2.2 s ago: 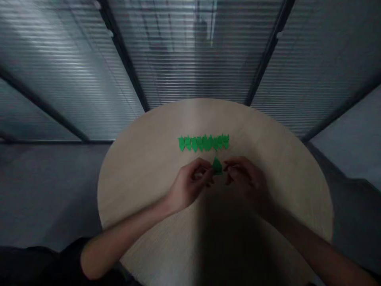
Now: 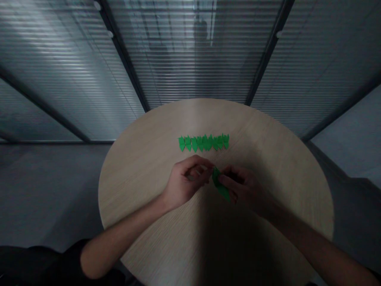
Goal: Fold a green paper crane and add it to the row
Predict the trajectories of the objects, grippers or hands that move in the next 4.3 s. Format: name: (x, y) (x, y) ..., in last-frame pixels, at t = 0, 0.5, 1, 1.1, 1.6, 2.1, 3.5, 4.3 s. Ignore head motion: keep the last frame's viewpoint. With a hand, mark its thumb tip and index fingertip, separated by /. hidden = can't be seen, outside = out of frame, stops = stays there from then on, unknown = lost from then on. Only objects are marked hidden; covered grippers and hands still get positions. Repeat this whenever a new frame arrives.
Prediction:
left hand: (212, 171)/(211, 169) (211, 176)/(211, 170) (212, 180)/(211, 177) (212, 179)/(212, 176) (212, 180)/(215, 177) (215, 181)/(217, 179) (212, 181)/(215, 175) (216, 179)/(215, 174)
right hand: (218, 178)/(219, 182) (219, 176)/(219, 182) (219, 177)/(220, 183) (220, 178)/(219, 182) (220, 177)/(222, 177) (222, 178)/(221, 178) (219, 176)/(218, 175) (220, 175)/(219, 174)

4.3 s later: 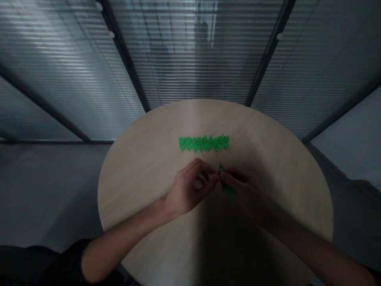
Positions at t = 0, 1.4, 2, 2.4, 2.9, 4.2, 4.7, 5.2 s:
green paper crane: (225, 183) (210, 182) stops
left hand: (215, 180)/(215, 175) (204, 184)/(204, 184) (188, 152)/(178, 162) (180, 150)/(172, 160) (181, 154)/(173, 163) stops
right hand: (219, 176)/(218, 175) (213, 181)/(212, 182) (214, 175)/(215, 177) (235, 159)/(245, 170) stops

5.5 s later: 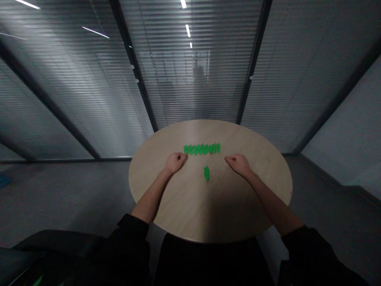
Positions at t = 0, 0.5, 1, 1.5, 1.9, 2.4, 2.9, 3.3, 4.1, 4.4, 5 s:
green paper crane: (207, 173) (207, 173) (207, 173) (207, 173) (207, 173) (207, 175) (228, 156) (231, 150) (223, 148) hidden hidden
left hand: (186, 155)/(181, 162) (186, 155)/(181, 162) (186, 155)/(181, 162) (186, 155)/(181, 162) (187, 155)/(181, 162) (187, 155)/(181, 163) (187, 156)/(182, 162) (187, 155)/(182, 162) (183, 148)/(178, 146) (192, 147)/(184, 143) (203, 145)/(207, 145)
right hand: (225, 157)/(233, 165) (226, 157)/(233, 165) (226, 158)/(233, 165) (226, 158)/(233, 165) (218, 164)/(215, 164) (207, 175)/(211, 177) (231, 155)/(233, 158) (233, 149)/(233, 152) (225, 147)/(225, 141) (213, 145)/(219, 138) (203, 156)/(205, 142)

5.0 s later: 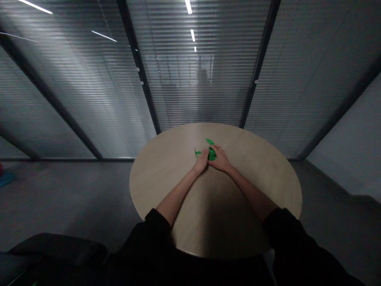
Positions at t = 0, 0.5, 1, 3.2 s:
bunch of green paper cranes: (208, 153) (210, 155) (204, 153) (203, 159)
left hand: (207, 149)/(211, 150) (197, 148)/(197, 149) (201, 147)/(197, 145) unknown
right hand: (207, 160)/(209, 146) (205, 159)/(208, 149) (205, 145)/(206, 138) (200, 163)/(199, 159)

